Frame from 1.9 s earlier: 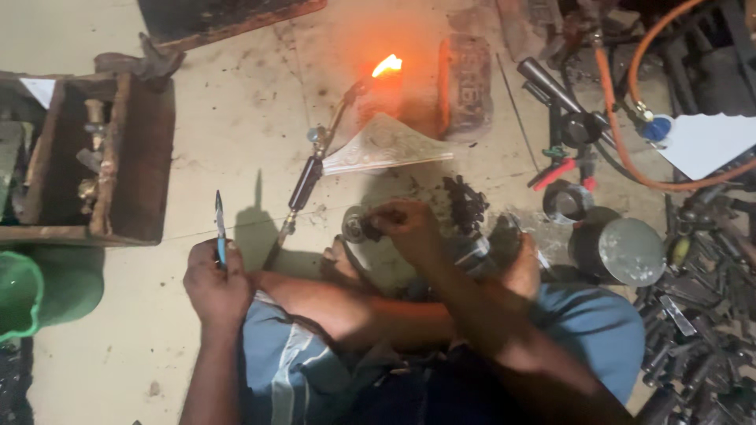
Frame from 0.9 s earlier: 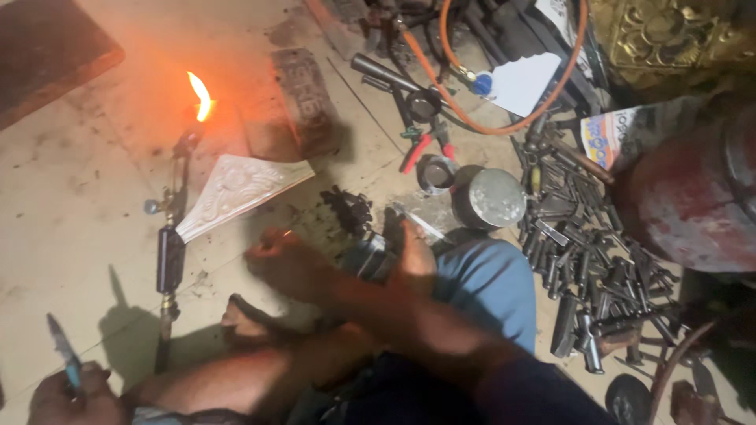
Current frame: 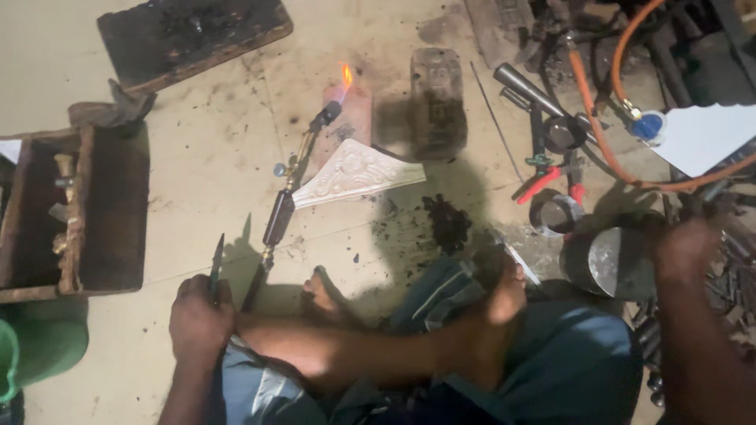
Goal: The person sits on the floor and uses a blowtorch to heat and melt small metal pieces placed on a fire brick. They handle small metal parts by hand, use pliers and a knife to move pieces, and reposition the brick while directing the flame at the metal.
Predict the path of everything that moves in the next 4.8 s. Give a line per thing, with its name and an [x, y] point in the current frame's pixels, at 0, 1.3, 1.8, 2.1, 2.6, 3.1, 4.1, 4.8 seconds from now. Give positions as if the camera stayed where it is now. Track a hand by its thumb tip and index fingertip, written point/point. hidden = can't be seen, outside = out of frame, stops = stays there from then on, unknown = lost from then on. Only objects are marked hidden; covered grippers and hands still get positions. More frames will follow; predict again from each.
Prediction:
blue-handled pliers: [216, 272] [228, 250] [196, 284] [173, 309] [128, 357] stops
gas blowtorch: [285, 203] [285, 203] [285, 203] [285, 203] [285, 203] [285, 203] [285, 203] [220, 224]
left hand: [222, 285]/[211, 289] [242, 259]/[217, 241] [257, 254]/[240, 231] [261, 245]/[243, 218] [108, 243]/[50, 231] [117, 239]/[90, 251] [259, 240]/[251, 222] [224, 247]/[217, 236]
right hand: [642, 210]/[679, 210] [560, 296]/[553, 284] [584, 302]/[596, 280] [481, 277]/[489, 249] [241, 351]/[224, 326] [264, 359]/[247, 339] [506, 278]/[508, 250] [513, 284]/[515, 255]

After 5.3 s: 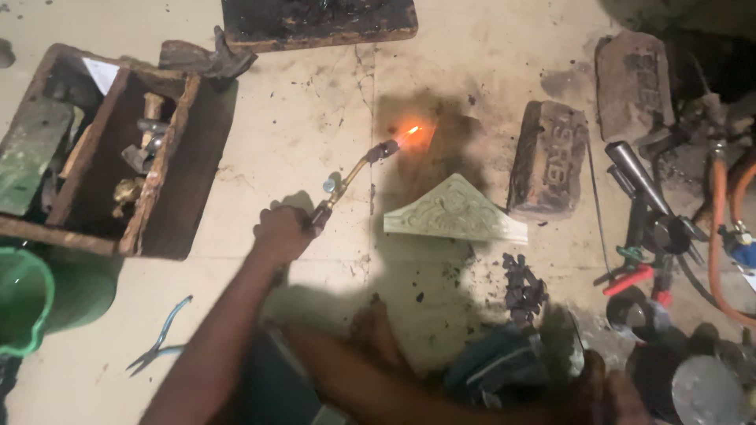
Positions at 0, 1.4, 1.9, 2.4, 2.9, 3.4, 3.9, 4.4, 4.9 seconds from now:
black pitch-covered board: [319, 18] [332, 19] [336, 13] [353, 4] [346, 56] [340, 84] [344, 101] [434, 151] [463, 196]
triangular embossed silver plate: [455, 213] [455, 213] [455, 213] [455, 213] [455, 213] [450, 217] [466, 223] [709, 317] outside
left hand: [321, 226]/[305, 222] [250, 25]/[256, 26] [286, 53]/[270, 53] [322, 38]/[321, 35] [306, 103]/[292, 78] [296, 134]/[275, 110] [298, 171]/[267, 134] [360, 235]/[336, 192] [370, 248]/[366, 219]
right hand: [579, 368]/[590, 342] [453, 224]/[456, 205] [470, 233]/[476, 213] [508, 286]/[519, 264] [532, 344]/[554, 318] [513, 242]/[505, 246] [529, 263]/[522, 261] outside outside

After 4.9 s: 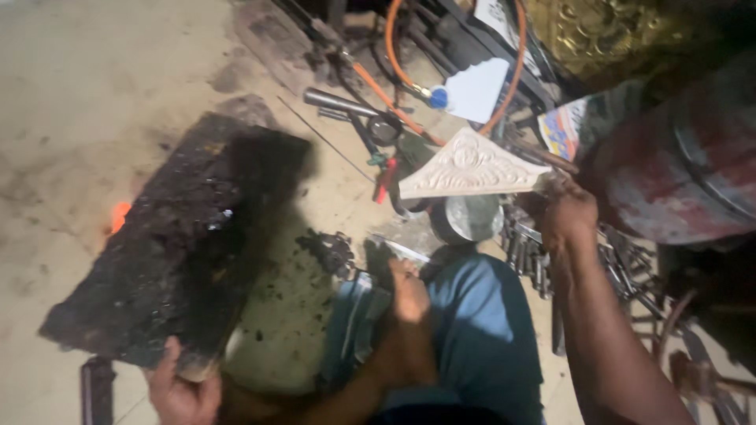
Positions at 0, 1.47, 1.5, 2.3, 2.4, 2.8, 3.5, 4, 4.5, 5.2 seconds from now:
gas blowtorch: [97, 384] [82, 368] [83, 367] outside [115, 406] [213, 394] [150, 400] [157, 395] [158, 343] [155, 366]
black pitch-covered board: [183, 242] [198, 224] stops
triangular embossed silver plate: [470, 169] [474, 210] [475, 211] [481, 214] stops
left hand: [165, 346]/[144, 325] [96, 372]/[33, 372] [109, 365]/[38, 365] [82, 377]/[68, 376] [129, 383]/[115, 377] [209, 424]/[202, 391] outside/[149, 403] outside/[153, 406] [158, 403]/[150, 400] outside
right hand: [553, 179]/[549, 179] [518, 240]/[522, 237] [516, 238]/[520, 235] [276, 411]/[249, 357] outside/[179, 348] [188, 346]/[204, 338] [152, 351]/[149, 327] [157, 346]/[110, 311] [173, 355]/[154, 338] [149, 335]/[136, 356]

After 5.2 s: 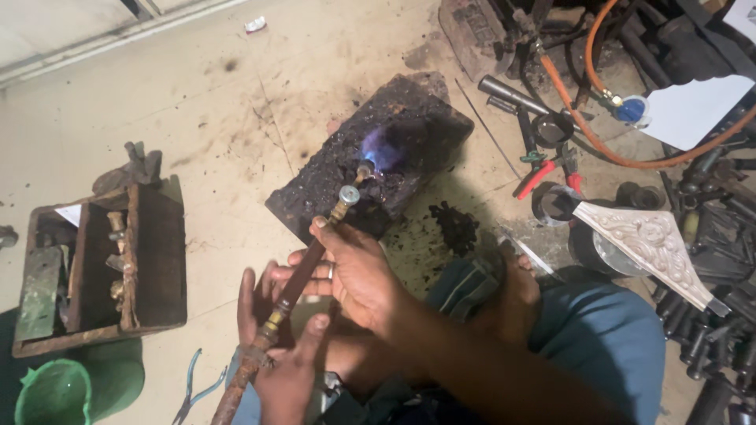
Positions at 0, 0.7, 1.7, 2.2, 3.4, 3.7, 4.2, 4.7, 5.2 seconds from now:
gas blowtorch: [317, 250] [325, 219] [329, 198] [318, 205] [311, 247] [320, 245] [312, 239] [274, 223] [204, 217]
bunch of black pitch fragments: [455, 228] [455, 228] [455, 228] [455, 228] [455, 228] [455, 228] [454, 227] [456, 228] [360, 151]
left hand: [322, 317]/[258, 283] [320, 259]/[294, 231] [330, 233]/[303, 205] [314, 244]/[289, 220] [295, 301]/[276, 268] [300, 304]/[282, 269] [298, 294]/[276, 263] [266, 276]/[243, 247] [184, 277]/[173, 251]
right hand: [323, 224]/[311, 236] [335, 187]/[341, 160] [360, 155]/[351, 138] [347, 167]/[334, 154] [486, 182]/[471, 172] [461, 232]/[479, 225] [452, 225]/[461, 218] [467, 219]/[468, 220] [390, 157]/[385, 133]

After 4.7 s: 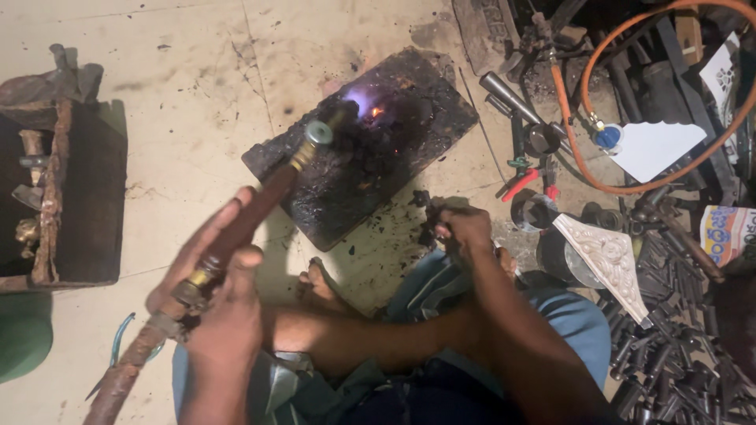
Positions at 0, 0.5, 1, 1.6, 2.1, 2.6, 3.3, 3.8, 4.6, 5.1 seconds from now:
gas blowtorch: [280, 184] [198, 161] [246, 184] [263, 197] [267, 199] [276, 201] [279, 220] [236, 194] [259, 207] [330, 232]
bunch of black pitch fragments: [439, 220] [374, 121] [366, 130] stops
left hand: [265, 245]/[234, 206] [171, 234]/[145, 197] [223, 246]/[197, 208] [242, 276]/[209, 230] [243, 271]/[213, 231] [246, 286]/[224, 239] [246, 319]/[219, 259] [204, 294]/[182, 244] [234, 286]/[204, 244] [294, 305]/[282, 260]
right hand: [443, 211]/[442, 212] [385, 133]/[385, 107] [469, 157]/[459, 149] [445, 210]/[448, 203] [417, 214]/[422, 193] [420, 235]/[415, 209] [401, 229]/[398, 224] [446, 175]/[442, 176] [442, 122]/[434, 108] [419, 253]/[429, 245]

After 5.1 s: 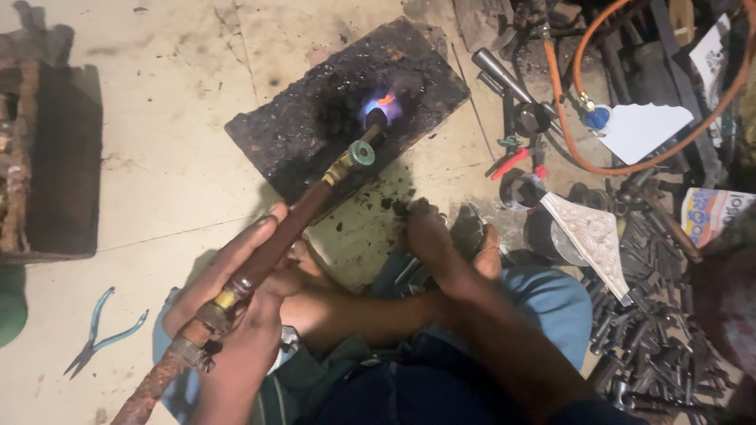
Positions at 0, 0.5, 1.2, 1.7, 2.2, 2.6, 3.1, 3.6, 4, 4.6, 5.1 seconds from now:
gas blowtorch: [317, 196] [303, 196] [282, 189] [288, 184] [287, 186] [310, 196] [299, 224] [239, 171] [217, 162] [272, 165] [237, 188]
left hand: [280, 269]/[267, 223] [274, 259]/[249, 219] [265, 269]/[229, 218] [265, 263]/[236, 217] [257, 272]/[231, 221] [294, 260]/[275, 214] [301, 276]/[276, 227] [223, 246]/[190, 197] [213, 244]/[169, 199] [262, 212]/[235, 177] [205, 240]/[184, 208]
right hand: [408, 233]/[418, 225] [429, 216]/[434, 211] [416, 214]/[416, 201] [377, 216]/[377, 201] [367, 210]/[363, 199] [377, 229]/[368, 208] [385, 230]/[382, 222] [422, 124]/[420, 119] [370, 76]/[359, 72] [456, 189]/[454, 177] [440, 233]/[437, 222]

